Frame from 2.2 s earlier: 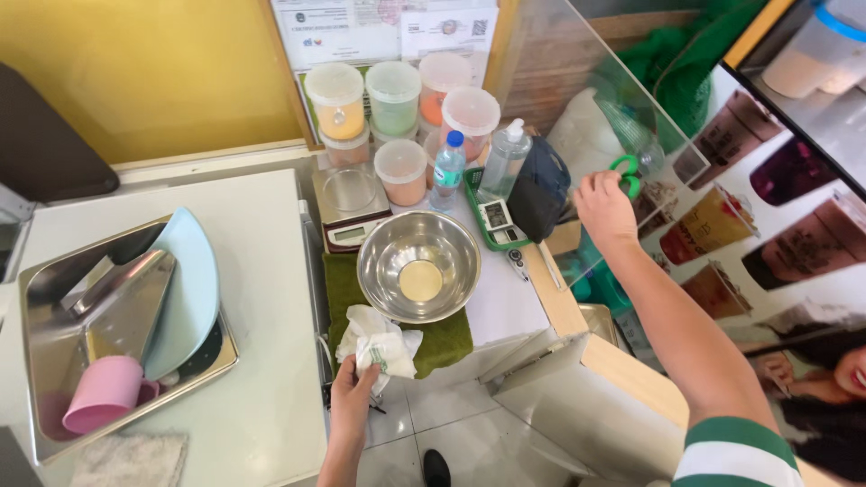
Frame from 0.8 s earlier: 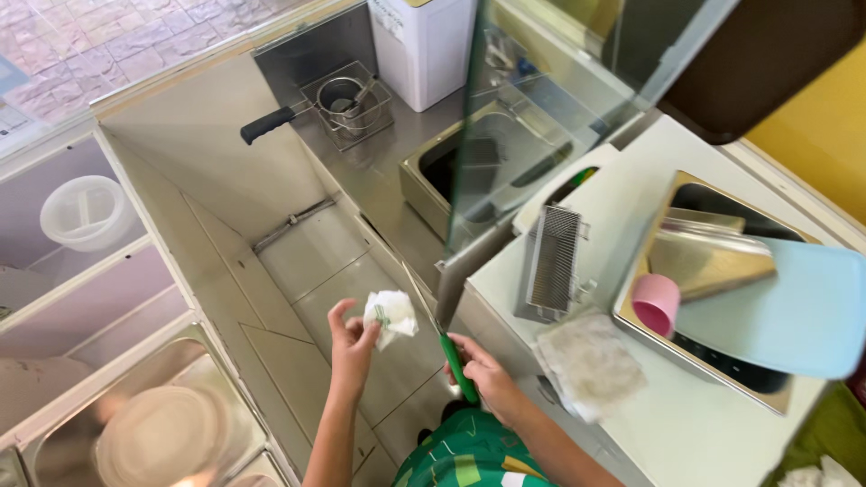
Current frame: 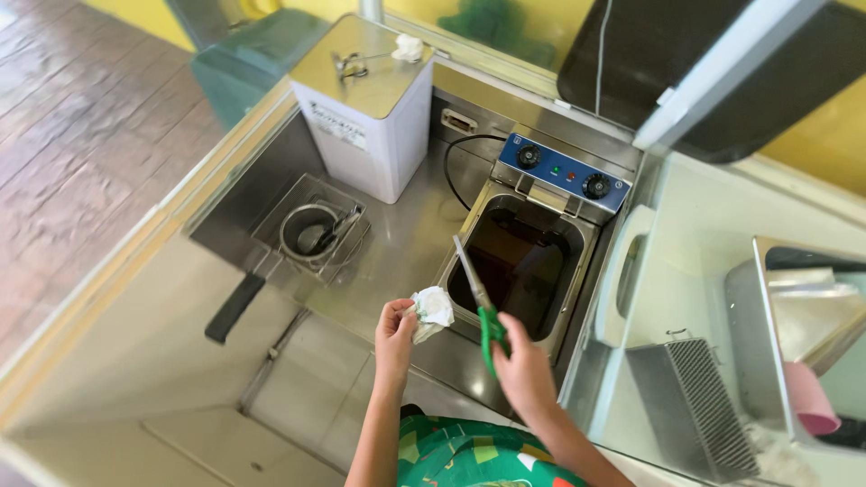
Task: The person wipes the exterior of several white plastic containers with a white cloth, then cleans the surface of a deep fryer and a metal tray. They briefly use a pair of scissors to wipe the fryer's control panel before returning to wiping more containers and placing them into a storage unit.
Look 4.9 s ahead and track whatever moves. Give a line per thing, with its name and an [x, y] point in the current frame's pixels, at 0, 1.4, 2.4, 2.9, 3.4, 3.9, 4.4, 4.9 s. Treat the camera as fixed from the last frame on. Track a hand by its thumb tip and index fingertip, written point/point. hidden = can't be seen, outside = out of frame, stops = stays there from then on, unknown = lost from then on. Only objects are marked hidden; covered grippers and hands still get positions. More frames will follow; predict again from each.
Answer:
green-handled scissors: [483, 306] [566, 307] [613, 202] [619, 179] [598, 213] [579, 222] [560, 293] [538, 317]
small crumpled white napkin: [430, 310] [612, 191] [506, 182] [506, 183] [508, 202] [499, 196] [616, 183] [615, 195]
black fryer control knob: [597, 185] hidden [590, 153] [589, 151] [587, 176] [582, 181] [606, 176] [603, 185]
left hand: [412, 316]/[415, 309] [598, 198]/[606, 179] [505, 190]/[500, 175] [507, 191]/[501, 177] [507, 209]/[501, 196] [498, 204]/[491, 189] [604, 192]/[610, 169] [601, 197]/[610, 182]
right hand: [493, 348]/[502, 321] [553, 326]/[580, 317] [616, 224]/[622, 207] [622, 198]/[622, 191] [604, 223]/[604, 227] [588, 216]/[585, 219] [548, 299]/[555, 300] [523, 335]/[537, 332]

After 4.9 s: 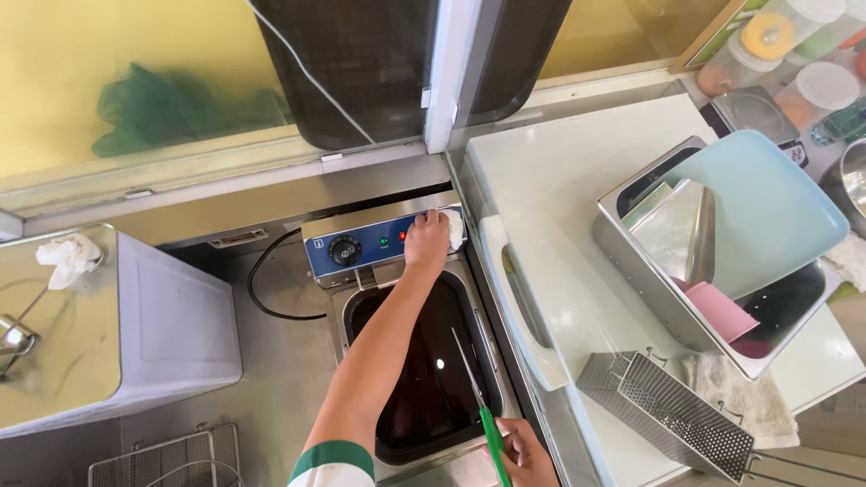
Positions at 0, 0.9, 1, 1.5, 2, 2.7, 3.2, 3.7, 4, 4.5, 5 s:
green-handled scissors: [484, 413] outside outside outside outside outside outside outside stops
small crumpled white napkin: [452, 229] [531, 486] outside outside outside [843, 272] outside outside outside outside hidden
large crumpled white tissue wad: [850, 257] [850, 257] [850, 257] [850, 257] [850, 257] [858, 285] outside outside outside outside hidden
black fryer control knob: [434, 229] [521, 249] stops
left hand: [441, 238]/[438, 219] outside/[522, 470] outside outside outside outside/[849, 264] outside outside outside outside outside
right hand: [488, 452]/[497, 428] outside outside outside outside outside outside outside outside outside outside

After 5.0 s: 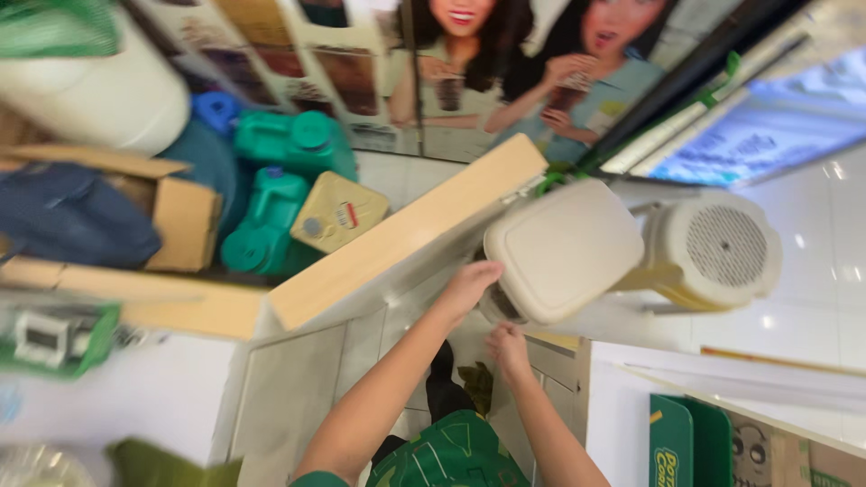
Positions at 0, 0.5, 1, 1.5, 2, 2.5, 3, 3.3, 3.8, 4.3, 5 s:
beige trash bin lid: [564, 249] [460, 290] hidden hidden hidden hidden hidden hidden hidden hidden hidden
left hand: [497, 272]/[503, 268] [237, 484]/outside outside outside outside outside outside outside outside outside outside
right hand: [493, 328]/[501, 321] [310, 398]/[321, 409] outside outside outside outside outside outside outside outside outside

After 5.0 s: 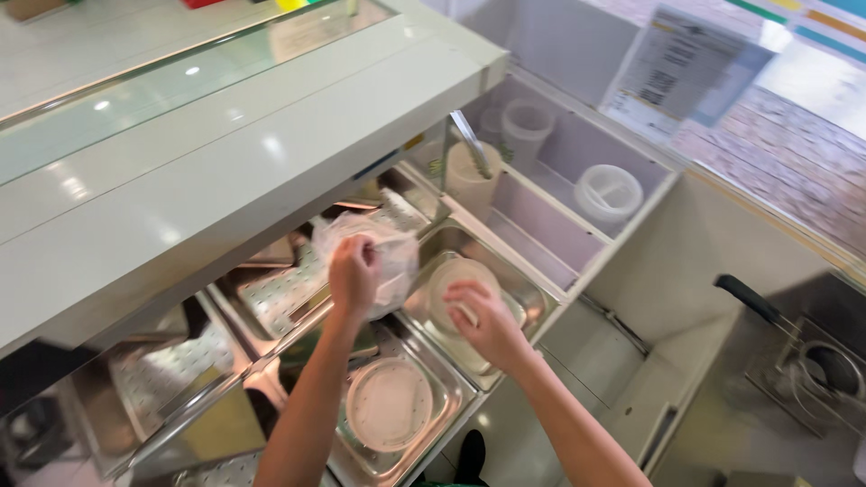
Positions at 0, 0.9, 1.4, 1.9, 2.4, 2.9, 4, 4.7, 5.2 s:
flat white paper napkin: [371, 252] [506, 315] [603, 262] [574, 273] [578, 263] [568, 261] [544, 351] outside outside
translucent white plastic tub with green print: [525, 131] [525, 131] [525, 131] [525, 131] [517, 135] [606, 78] [598, 313] outside outside
left hand: [371, 252]/[369, 248] [496, 306]/[491, 276] [560, 246]/[550, 230] [505, 167]/[492, 182] [502, 173]/[484, 181] [547, 165]/[536, 156] [546, 417]/[531, 373] outside/[550, 481] outside
right hand: [449, 315]/[448, 299] [512, 320]/[507, 311] [610, 260]/[606, 246] [566, 271]/[560, 253] [568, 268]/[556, 259] [582, 263]/[581, 254] [573, 381]/[520, 349] outside outside

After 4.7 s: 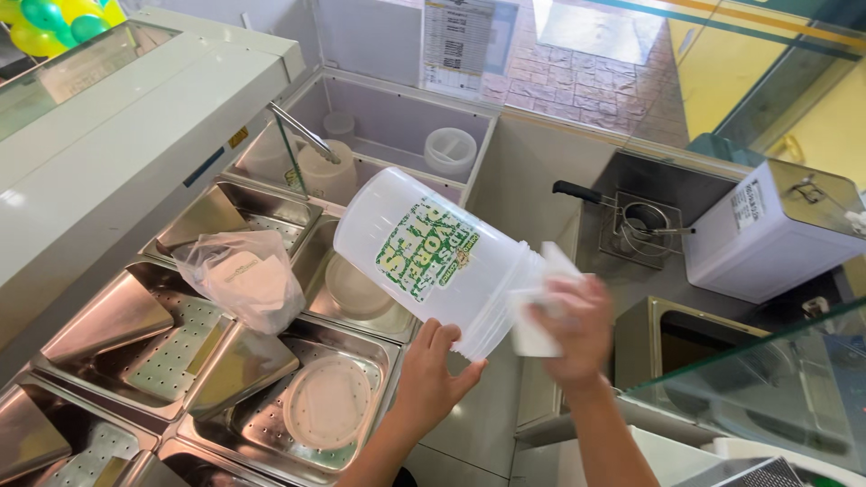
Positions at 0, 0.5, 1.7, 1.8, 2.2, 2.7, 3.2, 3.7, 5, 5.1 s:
flat white paper napkin: [544, 303] [547, 373] [499, 476] [491, 480] outside outside [407, 464] [355, 462] [506, 461] [518, 390]
translucent white plastic tub with green print: [433, 262] [472, 356] [526, 460] [500, 450] outside outside outside outside outside outside
left hand: [480, 364]/[456, 336] [493, 426]/[483, 391] outside/[460, 447] outside/[460, 444] outside outside/[339, 484] outside [328, 467]/[350, 448] [292, 462]/[327, 432] [296, 464]/[330, 436]
right hand: [537, 319]/[539, 310] [513, 419]/[512, 401] [524, 480]/[520, 445] [504, 480]/[510, 446] outside/[514, 466] outside outside/[427, 457] [400, 472]/[383, 441] [531, 486]/[509, 447] [539, 457]/[524, 425]

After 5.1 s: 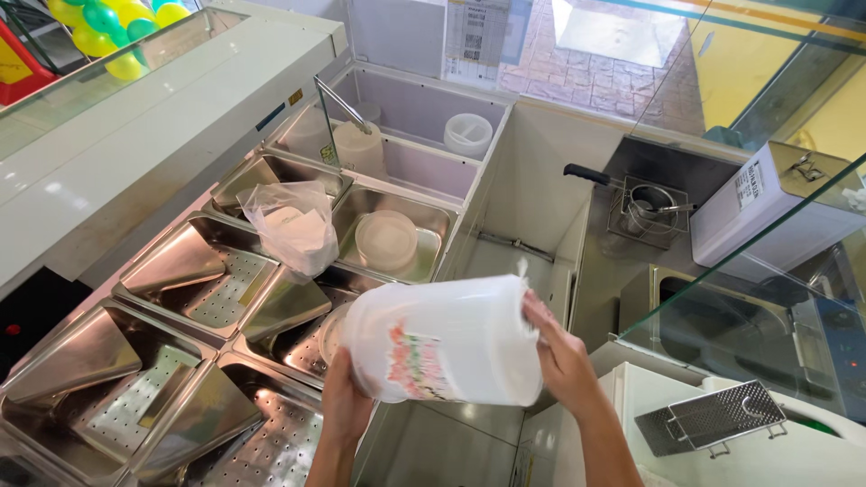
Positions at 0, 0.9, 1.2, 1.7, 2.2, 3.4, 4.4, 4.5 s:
flat white paper napkin: [524, 287] [454, 356] [429, 369] [469, 319] [387, 355] [453, 383] [497, 370] [504, 331]
translucent white plastic tub with green print: [441, 341] [398, 338] [406, 344] [341, 334] [357, 353] [412, 330] [409, 364] [409, 375]
left hand: [340, 348]/[366, 333] [296, 353]/[324, 332] [301, 356]/[327, 340] [367, 388]/[352, 390] [351, 389]/[323, 368] [396, 375]/[361, 333] [361, 351]/[361, 311] [360, 356]/[362, 315]
right hand: [539, 338]/[528, 313] [496, 367]/[460, 338] [459, 360]/[434, 333] [501, 305]/[464, 301] [413, 344]/[407, 329] [428, 412]/[407, 382] [474, 410]/[454, 395] [486, 381]/[464, 363]

